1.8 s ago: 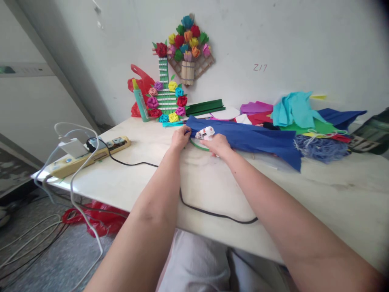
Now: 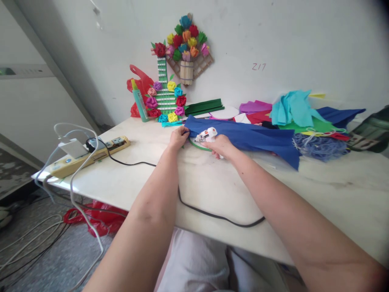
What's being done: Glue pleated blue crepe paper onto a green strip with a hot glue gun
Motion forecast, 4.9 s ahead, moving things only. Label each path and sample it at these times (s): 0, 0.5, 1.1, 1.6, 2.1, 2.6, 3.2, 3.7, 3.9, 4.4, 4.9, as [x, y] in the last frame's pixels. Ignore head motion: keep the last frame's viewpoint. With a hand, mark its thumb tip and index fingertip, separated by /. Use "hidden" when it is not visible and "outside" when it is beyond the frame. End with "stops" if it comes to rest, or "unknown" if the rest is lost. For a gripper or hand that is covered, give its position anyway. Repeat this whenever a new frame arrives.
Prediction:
white hot glue gun: [208, 135] [207, 135] [213, 136] [215, 136] [217, 136] [225, 136] [220, 161] [215, 168] stops
left hand: [189, 134]/[190, 132] [189, 134]/[189, 132] [189, 135]/[189, 132] [190, 135]/[189, 132] [191, 135]/[189, 133] [194, 135]/[191, 120] [198, 140]/[200, 128] [201, 140]/[201, 133] [199, 140]/[201, 136] [197, 138]/[199, 139] [200, 146]/[199, 146]
right hand: [202, 144]/[208, 148] [201, 144]/[209, 148] [206, 146]/[214, 150] [208, 147]/[215, 151] [209, 146]/[217, 150] [216, 147]/[223, 151] [221, 165]/[225, 164] [220, 174]/[215, 162] [221, 177]/[213, 162] [222, 151]/[220, 142] [220, 151]/[219, 153]

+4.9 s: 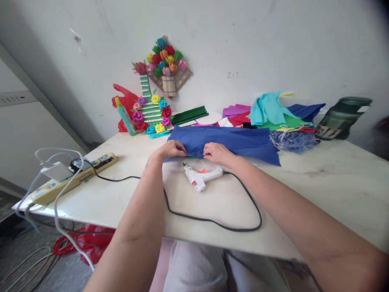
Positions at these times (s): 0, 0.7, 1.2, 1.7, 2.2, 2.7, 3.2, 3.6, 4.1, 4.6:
white hot glue gun: [201, 177] [201, 177] [201, 177] [201, 177] [201, 177] [201, 177] [201, 177] [201, 177] [197, 180] [280, 156]
long blue crepe paper sheet: [224, 141] [223, 141] [224, 141] [224, 141] [224, 140] [225, 141] [225, 140] [225, 140] [220, 143] [215, 142]
left hand: [186, 154]/[185, 154] [184, 156]/[177, 153] [188, 147]/[177, 150] [194, 153]/[181, 132] [193, 155]/[182, 134] [185, 147]/[173, 135] unknown
right hand: [205, 156]/[204, 158] [201, 159]/[199, 156] [205, 161]/[201, 161] [204, 157]/[201, 158] [203, 160]/[197, 156] [202, 153]/[197, 152] [203, 158]/[195, 157] [199, 155]/[193, 154] [205, 183]/[200, 176] [290, 170]/[288, 159]

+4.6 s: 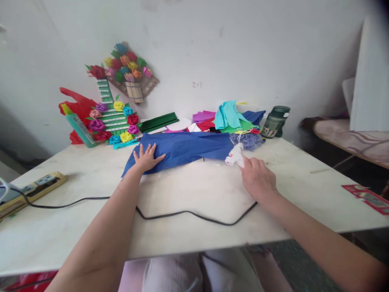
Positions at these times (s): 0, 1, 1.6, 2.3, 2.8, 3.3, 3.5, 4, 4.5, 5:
white hot glue gun: [236, 157] [249, 173] stops
long blue crepe paper sheet: [185, 148] [190, 148] stops
left hand: [164, 155]/[155, 144] [158, 161]/[144, 144] [150, 157]/[139, 148] [146, 153]/[134, 149] [146, 155]/[135, 149] [150, 158]/[151, 153] [153, 160]/[153, 154] [153, 164]/[152, 158] [159, 162]/[148, 154] [162, 164]/[150, 157]
right hand: [243, 168]/[242, 158] [165, 171]/[162, 163] [165, 169]/[161, 163] [158, 171]/[156, 164] [157, 172]/[154, 163] [157, 172]/[151, 165] [157, 172]/[151, 165] [166, 164]/[160, 160] [167, 168]/[159, 159] [168, 169]/[160, 162]

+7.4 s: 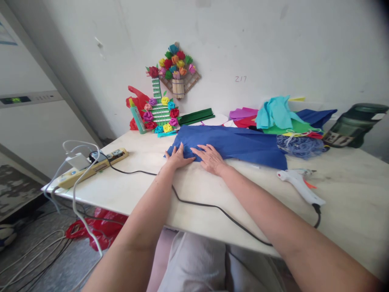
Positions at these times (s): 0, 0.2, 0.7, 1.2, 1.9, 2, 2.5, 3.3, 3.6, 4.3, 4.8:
right hand: [202, 161]/[191, 149] [200, 161]/[189, 148] [198, 160]/[187, 148] [195, 161]/[185, 149] [204, 147]/[201, 143] [205, 147]/[202, 143] [207, 146]/[207, 150] stops

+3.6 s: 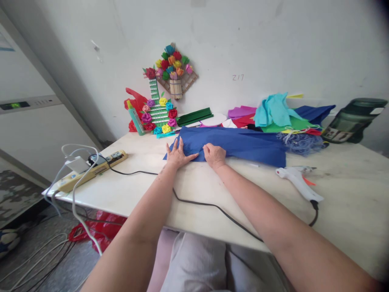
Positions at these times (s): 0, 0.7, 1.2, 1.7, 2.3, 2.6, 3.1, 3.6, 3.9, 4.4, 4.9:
left hand: [195, 153]/[182, 138] [196, 155]/[184, 138] [197, 156]/[184, 138] [197, 155]/[184, 138] [196, 155]/[185, 145] [198, 157]/[186, 148] [201, 157]/[189, 146] [201, 156]/[190, 147] [201, 156]/[189, 147] [201, 156]/[189, 142] [197, 155]/[192, 139]

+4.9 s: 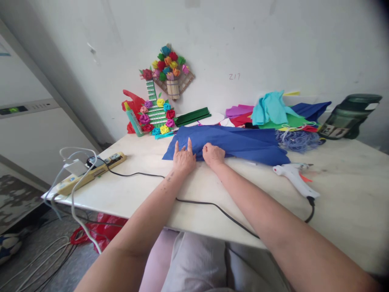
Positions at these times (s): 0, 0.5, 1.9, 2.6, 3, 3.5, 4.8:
left hand: [195, 155]/[190, 139] [192, 157]/[193, 140] [185, 150]/[182, 143] [189, 151]/[183, 144] [187, 151]/[182, 144] stops
right hand: [206, 147]/[205, 149] [206, 147]/[205, 149] [196, 159]/[192, 153] [196, 159]/[193, 154] [195, 159]/[193, 154] [194, 159]/[191, 154] [191, 162]/[188, 151]

